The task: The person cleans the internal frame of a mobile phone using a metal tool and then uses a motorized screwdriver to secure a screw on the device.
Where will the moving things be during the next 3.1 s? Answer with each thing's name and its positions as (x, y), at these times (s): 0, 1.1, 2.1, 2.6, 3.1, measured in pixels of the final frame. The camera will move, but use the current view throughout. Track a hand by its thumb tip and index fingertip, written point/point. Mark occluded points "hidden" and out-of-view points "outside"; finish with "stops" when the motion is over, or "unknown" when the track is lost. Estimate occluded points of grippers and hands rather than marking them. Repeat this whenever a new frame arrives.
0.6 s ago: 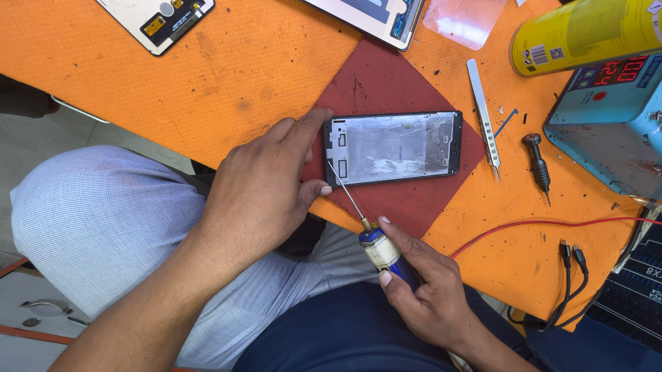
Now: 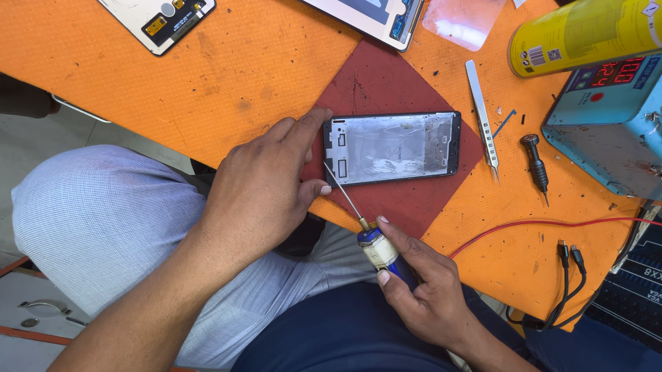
blue motorized screwdriver with taped body and metal rod: (379, 249) (427, 275) (417, 231) (388, 213) (387, 208)
left hand: (327, 190)/(320, 114) (344, 240)/(331, 226) (299, 133)/(293, 111) (322, 193)/(310, 111) (323, 193)/(311, 111)
right hand: (384, 276)/(384, 222) (436, 300)/(423, 246) (423, 259)/(430, 205) (394, 239)/(396, 184) (392, 234)/(393, 178)

